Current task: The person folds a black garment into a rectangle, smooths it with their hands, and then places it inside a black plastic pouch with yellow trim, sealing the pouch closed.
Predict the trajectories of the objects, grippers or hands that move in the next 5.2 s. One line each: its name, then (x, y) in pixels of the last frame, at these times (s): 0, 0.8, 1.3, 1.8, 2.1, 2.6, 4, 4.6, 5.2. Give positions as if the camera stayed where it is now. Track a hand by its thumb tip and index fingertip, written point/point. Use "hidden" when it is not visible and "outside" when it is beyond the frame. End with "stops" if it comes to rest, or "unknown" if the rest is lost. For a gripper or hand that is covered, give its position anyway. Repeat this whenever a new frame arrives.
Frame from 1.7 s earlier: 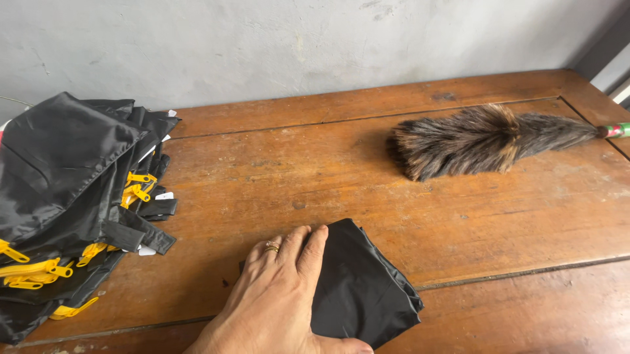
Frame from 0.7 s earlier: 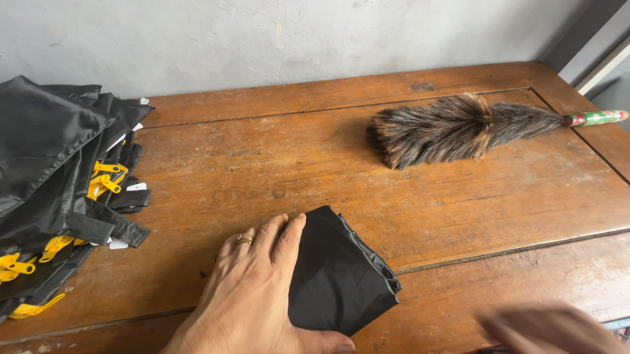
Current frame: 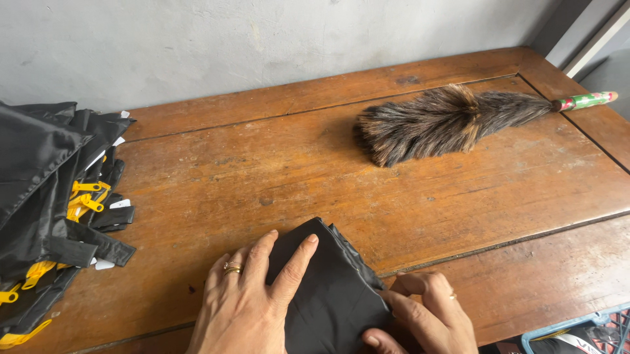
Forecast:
folded black garment: (320, 293) (322, 297) (319, 299) (318, 302) (301, 302) (305, 298) (270, 280) (297, 266) (298, 256)
left hand: (306, 319)/(311, 237) (301, 311)/(324, 247) (309, 310)/(326, 245) outside/(319, 243) (323, 324)/(281, 239) (346, 352)/(289, 244) (265, 326)/(214, 252) (318, 279)/(258, 153) (338, 285)/(243, 210)
right hand: (365, 333)/(379, 294) (392, 317)/(377, 264) (349, 295)/(331, 260) (334, 269)/(325, 243) outside/(289, 230) (304, 345)/(292, 235) (313, 324)/(322, 216) (325, 281)/(296, 197) (337, 284)/(307, 197)

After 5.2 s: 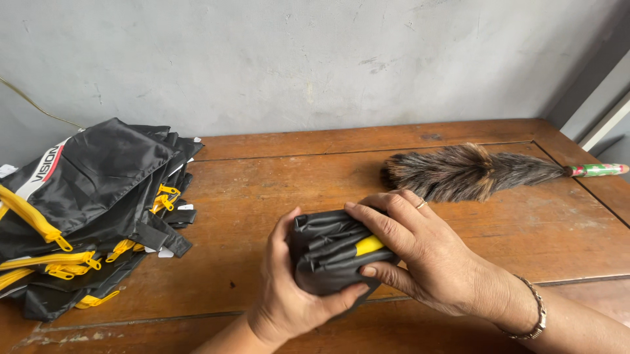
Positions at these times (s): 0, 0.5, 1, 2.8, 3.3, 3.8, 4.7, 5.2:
folded black garment: (335, 254) (341, 247) (359, 252) (388, 222) (350, 253) (355, 252) (357, 256) (345, 264)
left hand: (362, 289)/(294, 216) (368, 286)/(315, 233) (362, 284)/(319, 234) (326, 259)/(336, 243) (352, 280)/(309, 232) (356, 285)/(317, 232) (349, 302)/(316, 227) (354, 292)/(329, 245)
right hand: (366, 272)/(349, 206) (366, 275)/(378, 240) (470, 278)/(391, 114) (349, 312)/(313, 273) (451, 204)/(434, 172) (409, 303)/(394, 199) (397, 268)/(397, 235) (360, 341)/(362, 229)

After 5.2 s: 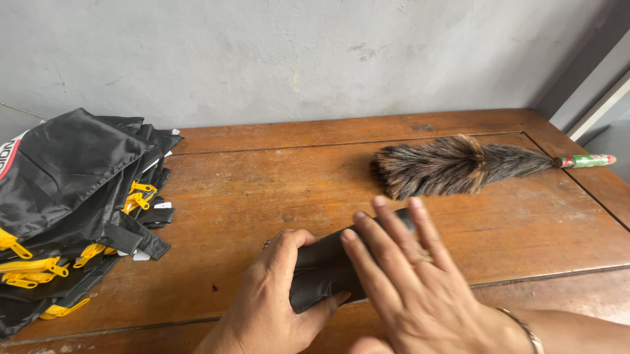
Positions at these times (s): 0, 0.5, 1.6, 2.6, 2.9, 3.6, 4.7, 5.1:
folded black garment: (333, 267) (344, 254) (384, 245) (387, 247) (391, 259) (375, 261) (371, 265) (369, 263)
left hand: (342, 296)/(317, 247) (348, 310)/(296, 238) (346, 263)/(352, 262) (376, 257)/(349, 225) (383, 262)/(370, 235) (353, 303)/(355, 239) (353, 270)/(343, 239) (348, 264)/(323, 265)
right hand: (349, 353)/(351, 231) (362, 246)/(364, 213) (439, 192)/(403, 201) (433, 192)/(406, 204) (432, 212)/(401, 217) (414, 214)/(396, 215) (385, 261)/(391, 226) (361, 311)/(378, 223)

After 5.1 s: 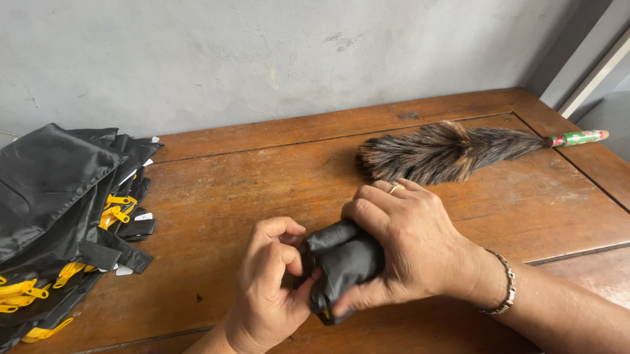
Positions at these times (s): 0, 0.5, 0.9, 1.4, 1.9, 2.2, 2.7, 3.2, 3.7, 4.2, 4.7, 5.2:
folded black garment: (343, 265) (359, 242) (363, 227) (363, 236) (364, 262) (359, 262) (362, 270) (345, 262) (338, 255) (338, 253) (344, 257) (364, 265)
black VISION pouch with yellow zipper: (44, 187) (44, 187) (44, 187) (44, 187) (44, 187) (44, 187) (44, 187) (44, 187) (43, 187) (60, 191) (218, 185) (221, 172)
left hand: (321, 269)/(296, 271) (355, 284)/(313, 234) (344, 271)/(303, 229) (330, 265)/(314, 254) (329, 243)/(310, 223) (311, 228)/(305, 234) (315, 230)/(283, 229) (44, 193)/(49, 168) outside outside (111, 169)/(83, 143) (218, 212)/(208, 223)
right hand: (335, 317)/(351, 223) (350, 229)/(376, 193) (355, 201)/(385, 186) (340, 206)/(379, 195) (319, 212)/(370, 216) (311, 200)/(358, 223) (318, 204)/(357, 229) (317, 203)/(350, 235) (320, 202)/(349, 232) (324, 203)/(336, 220) (320, 200)/(346, 232) (336, 207)/(358, 231)

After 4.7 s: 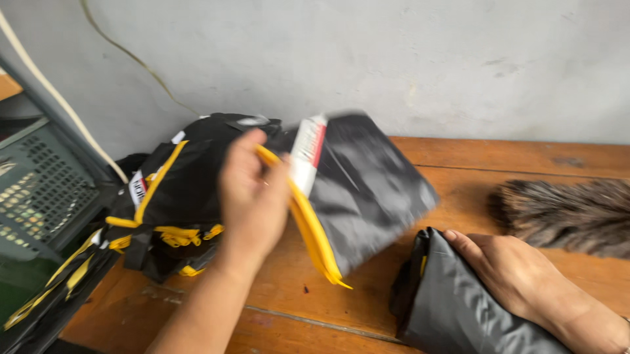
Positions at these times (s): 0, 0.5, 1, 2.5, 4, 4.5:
folded black garment: (463, 303) (488, 321) (506, 324) (463, 322) (474, 312) (465, 298)
black VISION pouch with yellow zipper: (349, 192) (352, 178) (360, 184) (390, 179) (420, 190) (429, 192)
left hand: (278, 159)/(261, 133) (342, 216)/(330, 224) (368, 239)/(355, 233) (431, 258)/(423, 261) (376, 259)/(368, 231) (385, 239)/(388, 231)
right hand: (448, 233)/(468, 276) (467, 246)/(484, 279) (471, 253)/(513, 272) (452, 256)/(490, 217) (506, 228)/(488, 234) (506, 225)/(487, 226)

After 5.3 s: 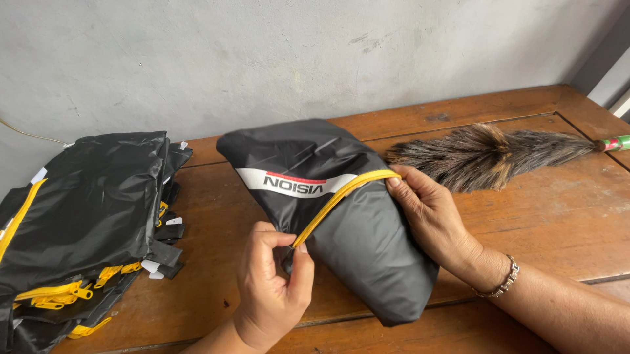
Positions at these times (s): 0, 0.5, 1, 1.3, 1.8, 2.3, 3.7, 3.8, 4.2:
folded black garment: (374, 251) (384, 262) (346, 279) (337, 308) (333, 301) (331, 296) (326, 298) stops
black VISION pouch with yellow zipper: (300, 172) (324, 164) (293, 146) (306, 182) (328, 252) (308, 231) (302, 259) (303, 254) (306, 246)
left hand: (299, 249)/(292, 244) (340, 270)/(305, 234) (332, 255)/(305, 205) (325, 288)/(305, 238) (321, 343)/(287, 268) (312, 290)/(316, 285) (301, 210)/(288, 162) (305, 224)/(299, 175) (317, 236)/(306, 188)
right hand: (390, 181)/(378, 176) (407, 174)/(408, 175) (385, 212)/(395, 190) (401, 285)/(354, 199) (365, 334)/(343, 254) (354, 261)/(359, 266) (290, 207)/(287, 158) (284, 224)/(280, 176) (304, 239)/(304, 190)

